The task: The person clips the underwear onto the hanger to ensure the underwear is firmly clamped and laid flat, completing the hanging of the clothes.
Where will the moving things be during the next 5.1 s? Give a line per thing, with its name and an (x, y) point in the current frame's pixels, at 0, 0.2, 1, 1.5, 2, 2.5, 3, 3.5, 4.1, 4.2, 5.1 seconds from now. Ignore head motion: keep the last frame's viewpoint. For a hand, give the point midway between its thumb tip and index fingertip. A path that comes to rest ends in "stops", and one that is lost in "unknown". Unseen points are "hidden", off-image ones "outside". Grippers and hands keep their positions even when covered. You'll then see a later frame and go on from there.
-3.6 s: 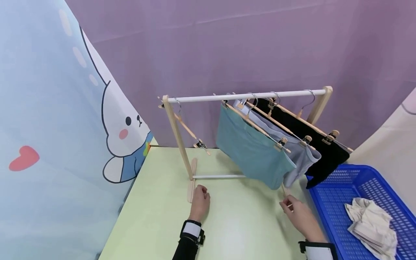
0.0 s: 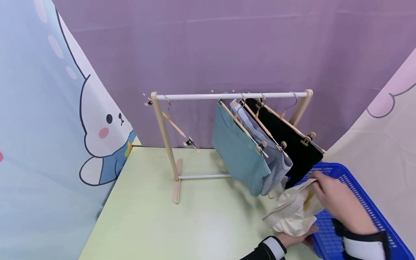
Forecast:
cream underwear: (294, 212) (284, 212) (271, 213) (257, 217) (241, 217) (220, 226) (217, 223) (211, 220) stops
left hand: (316, 226) (313, 227) (261, 205) (237, 203) (202, 203) (186, 197) (197, 221) (167, 154) (172, 141) stops
right hand: (310, 181) (297, 192) (274, 207) (266, 198) (268, 203) (252, 194) (238, 218) (240, 218) (240, 219) (238, 215) (187, 141)

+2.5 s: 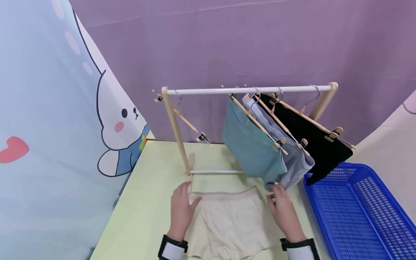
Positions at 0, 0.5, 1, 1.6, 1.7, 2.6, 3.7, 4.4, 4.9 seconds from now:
cream underwear: (230, 225) (228, 221) (221, 219) stops
wooden clip hanger: (183, 118) (183, 118) (183, 118) (183, 118) (183, 118) (183, 118) (193, 120) (196, 128) (208, 136)
left hand: (197, 192) (208, 217) (178, 150) (183, 137) stops
right hand: (265, 193) (250, 217) (251, 217) (251, 217) (249, 213) (197, 137) (215, 141) (218, 148) (227, 156)

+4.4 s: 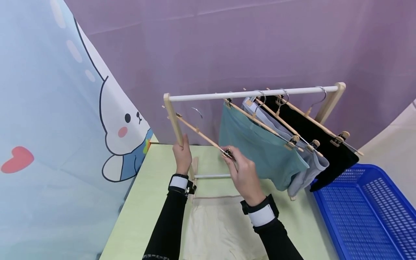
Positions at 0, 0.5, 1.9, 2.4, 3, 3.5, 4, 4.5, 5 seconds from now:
cream underwear: (222, 227) (222, 227) (222, 227) (222, 227) (222, 227) (251, 229) (249, 226) stops
wooden clip hanger: (198, 133) (211, 141) (233, 185) (232, 189) (228, 187) stops
left hand: (184, 142) (185, 142) (176, 155) (245, 181) (262, 188) (261, 186) (259, 180) stops
right hand: (221, 154) (230, 161) (254, 191) (253, 189) (255, 186) (260, 196) (260, 196) (263, 195) (266, 194)

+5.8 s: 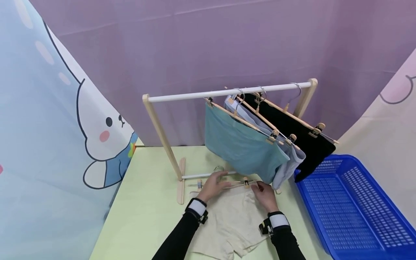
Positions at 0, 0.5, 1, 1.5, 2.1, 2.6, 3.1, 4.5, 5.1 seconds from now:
cream underwear: (232, 219) (224, 221) (218, 222) (215, 224) (215, 226) (215, 227) (215, 228) (220, 228) (213, 235)
wooden clip hanger: (222, 184) (224, 185) (223, 185) (224, 185) (225, 186) (224, 187) (225, 188) (223, 192) (221, 200)
left hand: (228, 178) (197, 186) (199, 194) (201, 195) (200, 193) (198, 191) (197, 189) (179, 170) (166, 135)
right hand: (253, 188) (254, 186) (231, 183) (199, 187) (197, 183) (197, 184) (198, 184) (247, 195) (239, 207)

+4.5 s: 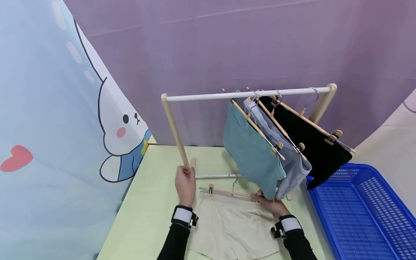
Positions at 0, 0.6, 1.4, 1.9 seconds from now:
cream underwear: (234, 227) (227, 232) (226, 163) hidden
wooden clip hanger: (233, 194) (231, 202) (226, 149) hidden
left hand: (190, 169) (180, 134) (182, 139) unknown
right hand: (257, 198) (249, 210) (247, 170) unknown

